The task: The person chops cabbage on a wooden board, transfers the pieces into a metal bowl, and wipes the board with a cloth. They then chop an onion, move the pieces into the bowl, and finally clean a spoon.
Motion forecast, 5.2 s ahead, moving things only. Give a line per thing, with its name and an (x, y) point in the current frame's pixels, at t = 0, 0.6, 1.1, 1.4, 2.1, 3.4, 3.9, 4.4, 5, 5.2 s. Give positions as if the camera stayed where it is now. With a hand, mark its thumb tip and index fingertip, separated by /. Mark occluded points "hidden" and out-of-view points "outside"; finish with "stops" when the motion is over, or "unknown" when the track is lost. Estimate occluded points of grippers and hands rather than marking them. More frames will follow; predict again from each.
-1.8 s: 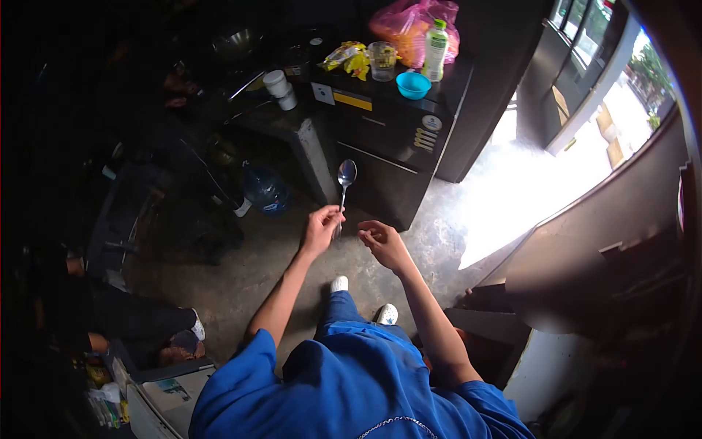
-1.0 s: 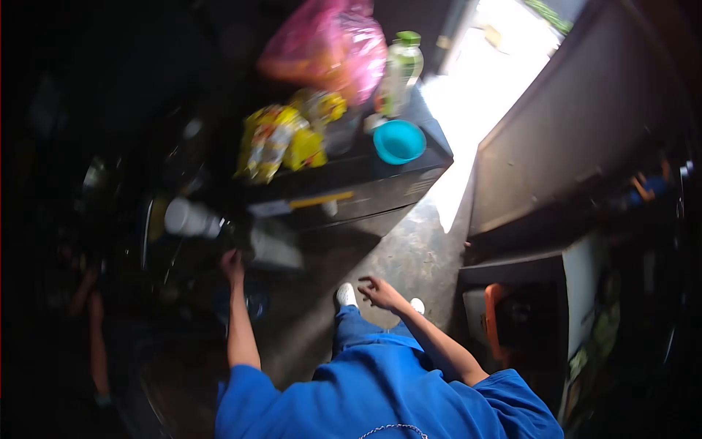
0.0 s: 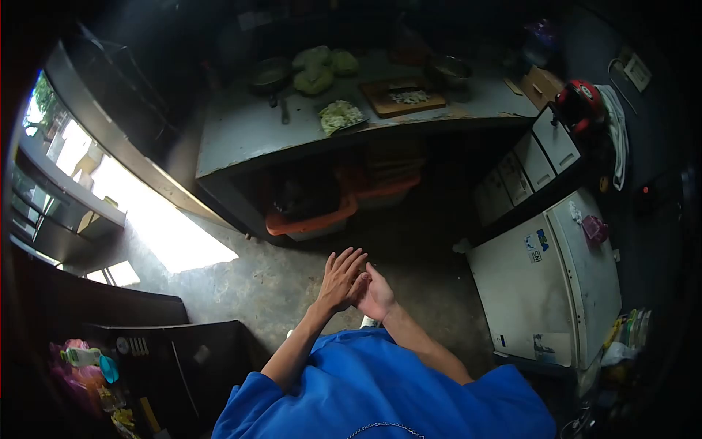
black-bladed kitchen knife: (407, 89) (407, 89) (415, 87) (416, 88) (420, 94) (420, 84) (423, 86) (427, 81) (440, 95) (436, 93)
left hand: (366, 277)/(365, 254) (388, 118)/(387, 115) (388, 96)/(389, 91) (390, 97)/(391, 91) (393, 93)/(394, 87) (405, 75)/(403, 68) (412, 88)/(408, 81) (419, 87)/(416, 80) (406, 97)/(392, 85) (400, 90)/(393, 79)
right hand: (368, 263)/(349, 262) (447, 139)/(440, 140) (436, 92)/(431, 82) (432, 87)/(427, 82) (440, 90)/(432, 84) (441, 83)/(435, 80) (440, 83)/(439, 88) (443, 78)/(443, 83) (461, 94)/(457, 95) (457, 91)/(453, 91)

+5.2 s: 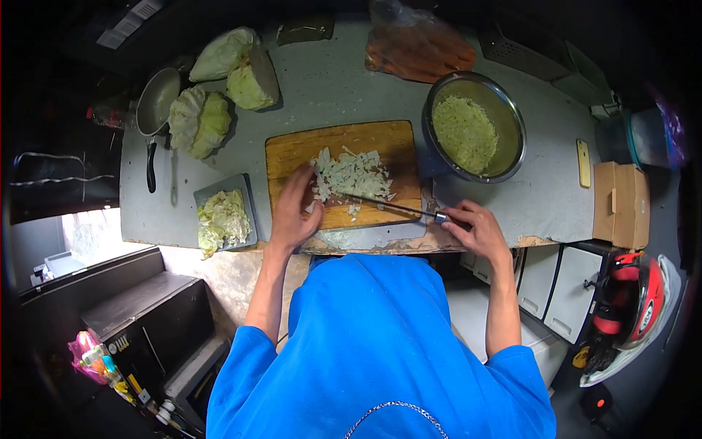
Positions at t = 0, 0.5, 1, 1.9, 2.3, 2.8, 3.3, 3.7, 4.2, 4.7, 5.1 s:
black-bladed kitchen knife: (404, 209) (400, 204) (407, 194) (413, 196) (401, 234) (396, 207) (390, 206) (405, 203) (411, 201) (393, 197) (387, 197)
pile of chopped white cabbage: (352, 179) (351, 176) (353, 176) (363, 180) (373, 184) (373, 185) (374, 185) (378, 187) stops
left hand: (319, 200)/(311, 169) (327, 210)/(321, 190) (337, 181)/(321, 152) (382, 209)/(374, 157) (379, 203)/(383, 174) (378, 209)/(373, 160) (377, 203)/(376, 167) (385, 205)/(386, 170) (385, 199)/(377, 160) (377, 198)/(375, 167) (375, 195)/(372, 167)
right hand: (447, 226)/(446, 212) (440, 224)/(440, 210) (436, 225)/(441, 210) (426, 241)/(430, 232) (402, 268)/(407, 260) (395, 252)/(400, 249) (393, 244)/(391, 255) (408, 244)/(402, 258) (414, 240)/(404, 258) (400, 236)/(395, 253) (395, 232)/(389, 250)

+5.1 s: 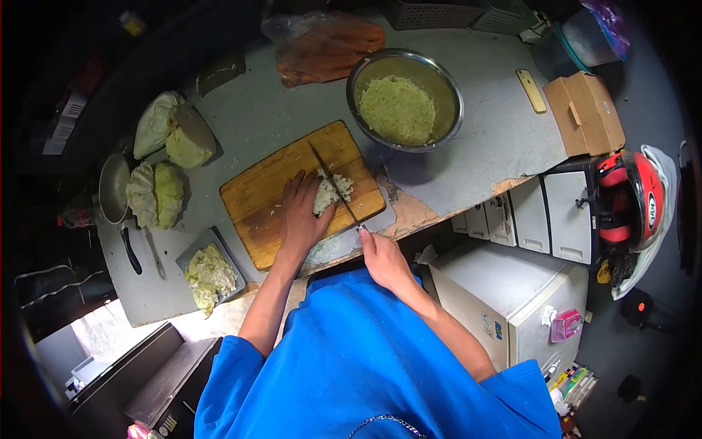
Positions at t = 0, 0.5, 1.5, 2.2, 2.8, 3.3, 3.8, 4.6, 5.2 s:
black-bladed kitchen knife: (343, 200) (335, 199) (329, 201) (350, 206) (346, 201) (349, 186) (354, 173) (306, 233) (301, 230)
pile of chopped white cabbage: (331, 191) (333, 189) (332, 187) (316, 196) stops
left hand: (332, 202)/(319, 177) (331, 204)/(314, 176) (319, 209)/(304, 182) (284, 197)/(278, 184) (302, 192)/(301, 185) (280, 210)/(276, 203) (278, 238)/(272, 231) (276, 235)/(271, 233) (278, 241)/(272, 238)
right hand: (362, 229)/(366, 247) (355, 229)/(359, 248) (349, 232)/(354, 248) (376, 224)/(382, 253) (379, 214)/(389, 245) (382, 205)/(398, 216) (386, 186)/(401, 196) (338, 239)/(354, 241) (334, 241)/(360, 250)

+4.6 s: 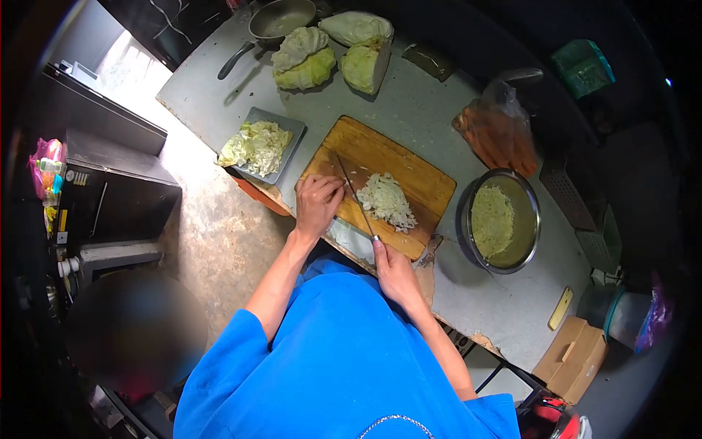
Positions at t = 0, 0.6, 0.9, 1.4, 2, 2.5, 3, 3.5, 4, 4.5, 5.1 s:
left hand: (342, 188)/(341, 183) (337, 192)/(337, 186) (337, 192)/(337, 186) (335, 193)/(337, 187) stops
right hand: (377, 241)/(377, 256) (371, 239)/(373, 264) (362, 241)/(365, 262) (356, 242)/(359, 263) (358, 238)/(362, 262) (356, 239)/(360, 260) (365, 240)/(364, 265) (362, 241)/(364, 264) (363, 238)/(364, 264) (362, 238)/(365, 261) (383, 240)/(380, 269)

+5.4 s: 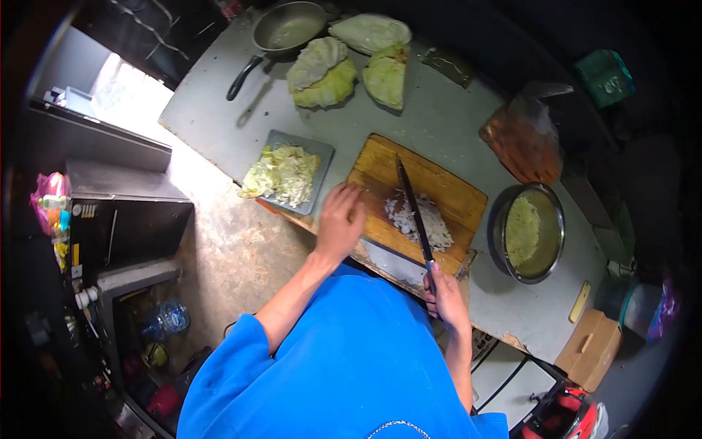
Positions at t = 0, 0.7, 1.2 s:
left hand: (363, 208)/(361, 192) (422, 217)/(425, 218) (405, 195)/(413, 202)

